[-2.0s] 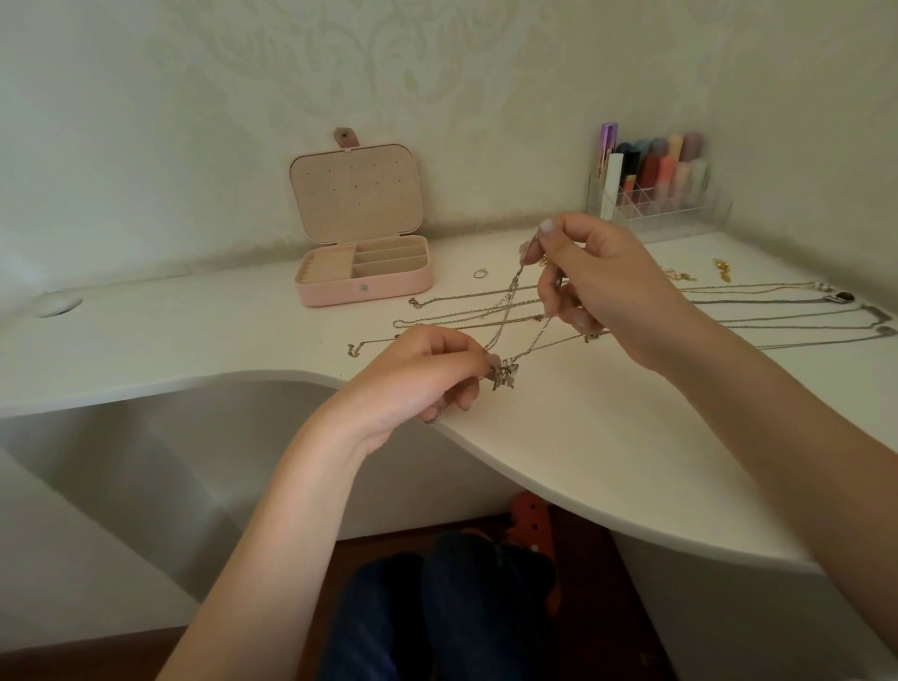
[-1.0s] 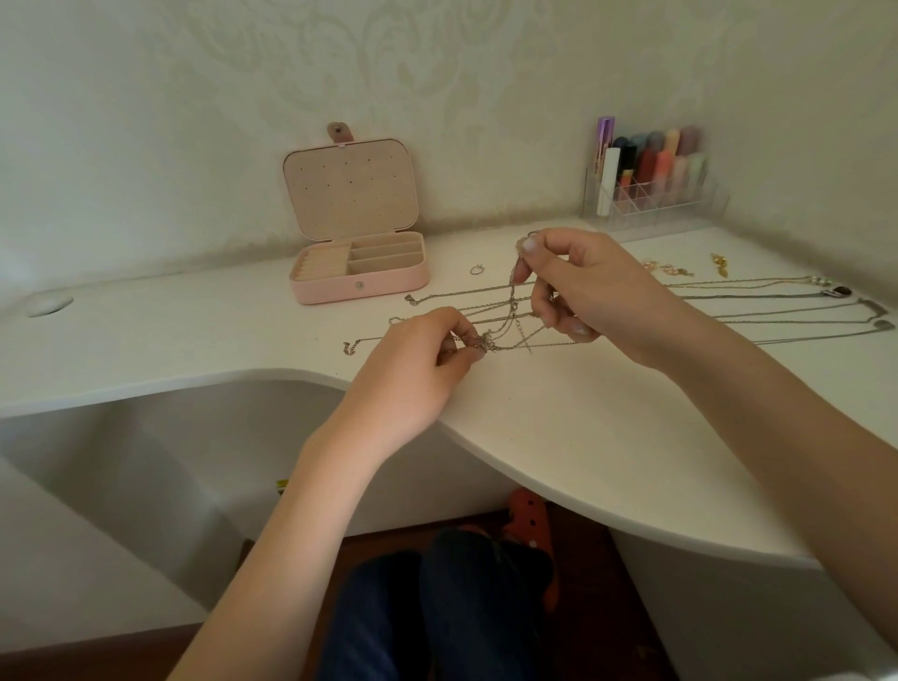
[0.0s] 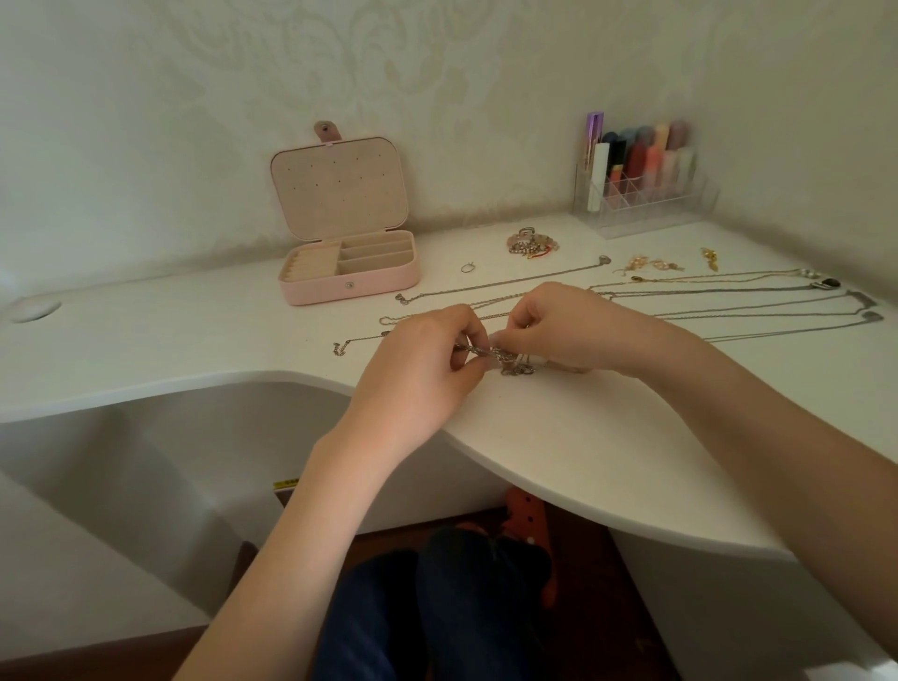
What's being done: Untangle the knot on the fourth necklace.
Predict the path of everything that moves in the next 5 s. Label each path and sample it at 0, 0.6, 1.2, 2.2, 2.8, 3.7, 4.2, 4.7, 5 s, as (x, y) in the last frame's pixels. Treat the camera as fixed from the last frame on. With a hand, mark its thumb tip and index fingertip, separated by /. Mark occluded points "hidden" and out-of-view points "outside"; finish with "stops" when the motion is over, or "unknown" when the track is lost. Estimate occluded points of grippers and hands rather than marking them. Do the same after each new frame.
tangled silver pendant necklace: (508, 359) (505, 354) (484, 337) (479, 325) (495, 339) (494, 292) (496, 279) (475, 267) (464, 271)
left hand: (490, 354)/(487, 349) (496, 330)/(492, 340) (471, 330)/(487, 351) (446, 311)/(463, 320) (395, 321)/(411, 319) (495, 299)/(498, 304) (497, 287)/(482, 285) (470, 271)/(481, 262) (458, 280)/(462, 272)
right hand: (487, 338)/(521, 357) (486, 305)/(501, 352) (478, 297)/(490, 328) (482, 303)/(488, 320) (499, 309)/(498, 308) (481, 256)/(466, 258) (483, 247)/(471, 249) (479, 274)/(462, 257) (479, 284)/(461, 276)

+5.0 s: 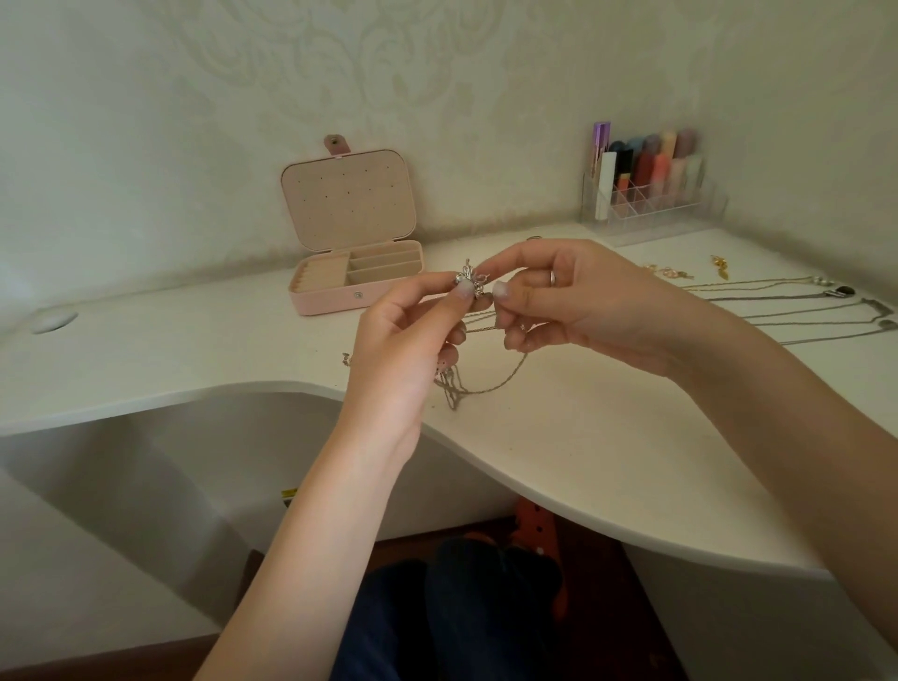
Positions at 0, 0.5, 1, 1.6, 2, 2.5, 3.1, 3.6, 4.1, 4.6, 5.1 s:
tangled silver pendant necklace: (473, 282) (469, 290) (489, 311) (469, 307) (470, 319) (471, 328) (475, 330) (500, 297) (496, 291) (515, 268) (520, 259)
left hand: (466, 291)/(471, 283) (455, 291)/(458, 287) (483, 298)/(489, 289) (446, 311)/(463, 297) (438, 305)/(459, 294) (486, 334)/(472, 315) (467, 326)/(455, 330) (501, 334)/(466, 330) (476, 303)/(482, 314) (474, 336)/(455, 363) (441, 388)/(397, 405)
right hand: (488, 295)/(470, 288) (484, 283)/(488, 298) (487, 280)/(491, 300) (491, 278)/(492, 299) (484, 277)/(488, 300) (475, 273)/(493, 304) (467, 317)/(466, 329) (489, 269)/(490, 275) (486, 265)/(487, 274) (513, 231)/(514, 249) (523, 225)/(527, 240)

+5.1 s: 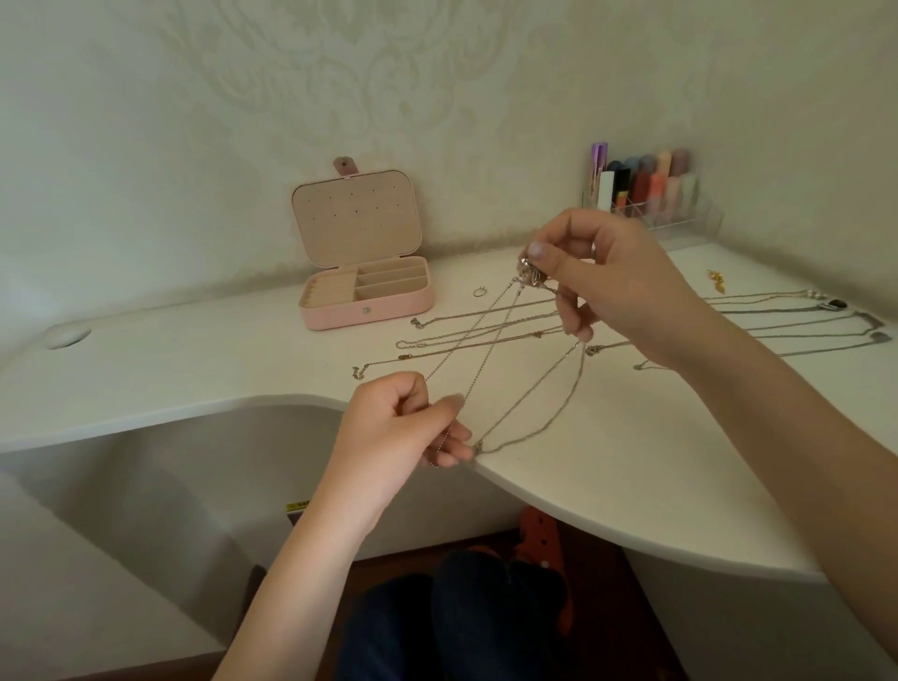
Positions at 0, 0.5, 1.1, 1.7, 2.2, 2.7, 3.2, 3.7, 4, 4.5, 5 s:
tangled silver pendant necklace: (526, 277) (517, 221) (525, 195) (540, 231) (542, 246) (542, 260) (534, 260) (530, 268) (525, 268) (516, 285) (507, 290)
left hand: (450, 401)/(409, 416) (501, 394)/(420, 392) (432, 384)/(355, 395) (398, 348)/(360, 377) (398, 364)/(379, 371) (380, 359)/(397, 325) (422, 391)/(409, 300) (432, 403)/(406, 313) (451, 400)/(395, 300) (468, 387)/(402, 304) (431, 385)/(395, 355)
right hand: (528, 245)/(532, 258) (527, 186)/(527, 195) (536, 167)/(531, 175) (551, 209)/(543, 216) (561, 220)/(555, 225) (555, 247)/(551, 253) (541, 243)/(545, 252) (538, 245)/(526, 260) (531, 242)/(522, 256) (514, 254)/(512, 265) (503, 265)/(501, 272)

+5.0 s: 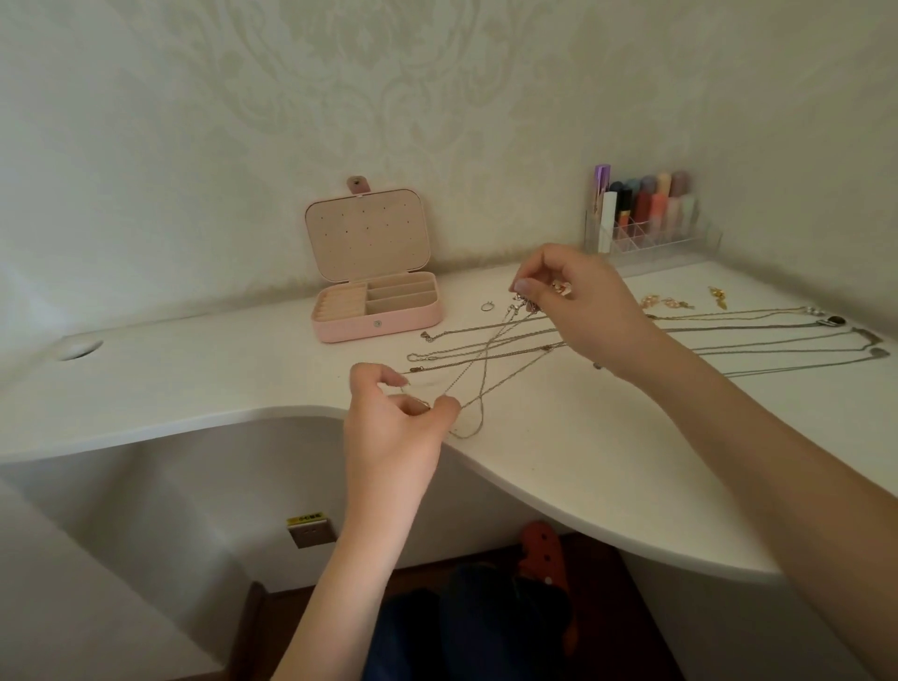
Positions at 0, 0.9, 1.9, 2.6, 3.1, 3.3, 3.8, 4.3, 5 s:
tangled silver pendant necklace: (519, 305) (514, 294) (506, 306) (497, 311) (488, 312) (478, 312) (462, 305) (462, 294) (455, 290)
left hand: (445, 397)/(411, 367) (481, 322)/(482, 296) (487, 302)/(501, 299) (482, 310)/(493, 313) (472, 306)/(492, 316) (462, 310)/(470, 319) (446, 305)/(449, 323) (445, 291)/(455, 294) (440, 286)/(450, 296)
right hand: (515, 281)/(513, 288) (504, 264)/(496, 271) (491, 273)/(486, 281) (504, 270)/(481, 279) (499, 320)/(483, 329) (500, 322)/(482, 342) (491, 273)/(501, 301) (493, 269)/(503, 300) (491, 272)/(492, 299)

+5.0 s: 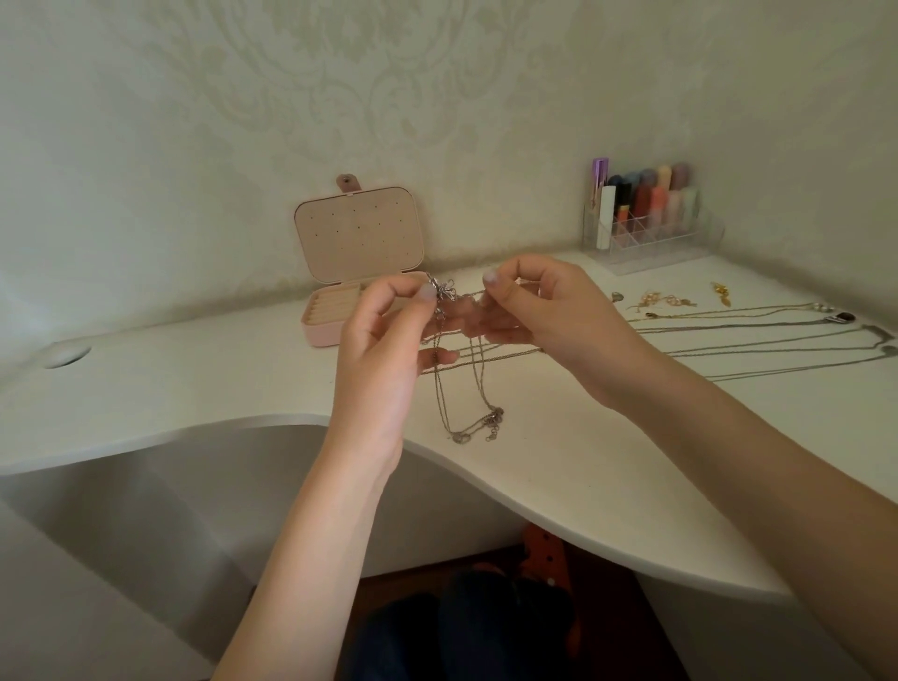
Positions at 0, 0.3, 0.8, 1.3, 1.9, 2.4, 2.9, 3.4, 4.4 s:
tangled silver pendant necklace: (445, 293) (435, 294) (426, 301) (440, 313) (453, 314) (444, 297) (447, 297) (453, 299) (458, 315)
left hand: (428, 289)/(438, 300) (420, 290)/(432, 298) (414, 297)/(430, 308) (422, 294)/(437, 306) (439, 299)/(455, 315) (425, 285)/(440, 307) (427, 281)/(440, 307) (440, 285)/(444, 305) (441, 313)/(451, 315)
right hand: (482, 273)/(484, 301) (480, 275)/(477, 306) (470, 282)/(478, 297) (467, 331)/(458, 333) (449, 327)/(446, 333) (453, 312)/(428, 311) (451, 305)/(450, 307) (456, 295)/(454, 306) (455, 328)/(453, 339)

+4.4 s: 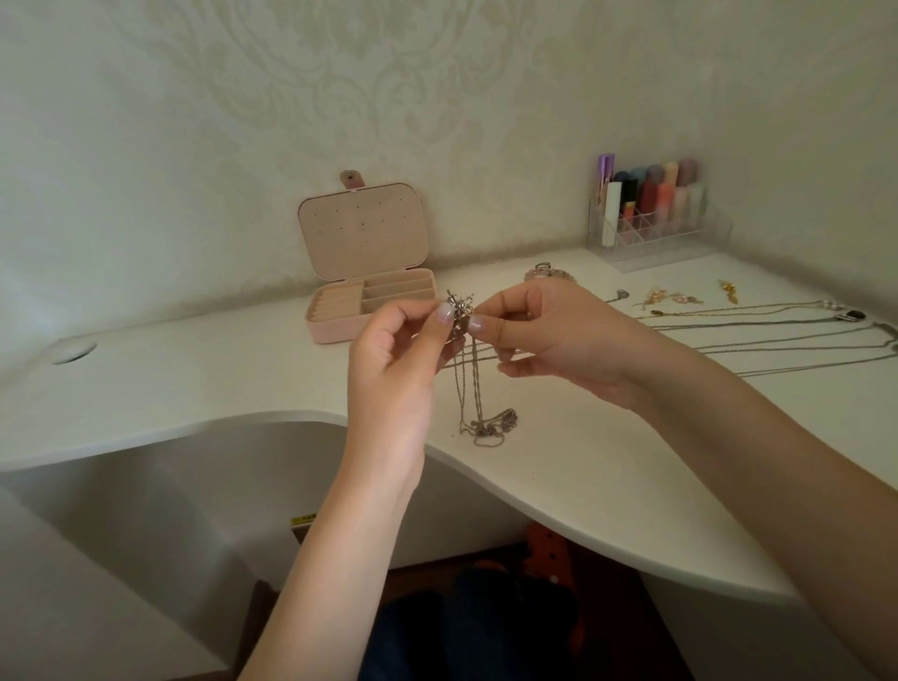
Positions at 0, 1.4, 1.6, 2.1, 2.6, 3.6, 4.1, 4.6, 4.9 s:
tangled silver pendant necklace: (462, 312) (404, 296) (405, 302) (418, 317) (435, 319) (459, 311) (458, 316) (409, 303) (421, 305)
left hand: (445, 310)/(455, 312) (388, 301)/(391, 302) (386, 308)/(387, 310) (399, 310)/(401, 327) (425, 323)/(429, 323) (401, 313)/(425, 336) (446, 309)/(455, 307) (394, 296)/(398, 299) (413, 302)/(424, 296)
right hand: (459, 325)/(457, 336) (482, 280)/(482, 312) (486, 294)/(499, 306) (521, 253)/(521, 284) (474, 314)/(473, 330) (459, 303)/(463, 322) (461, 296)/(460, 324) (456, 319)/(456, 347) (468, 307)/(459, 334)

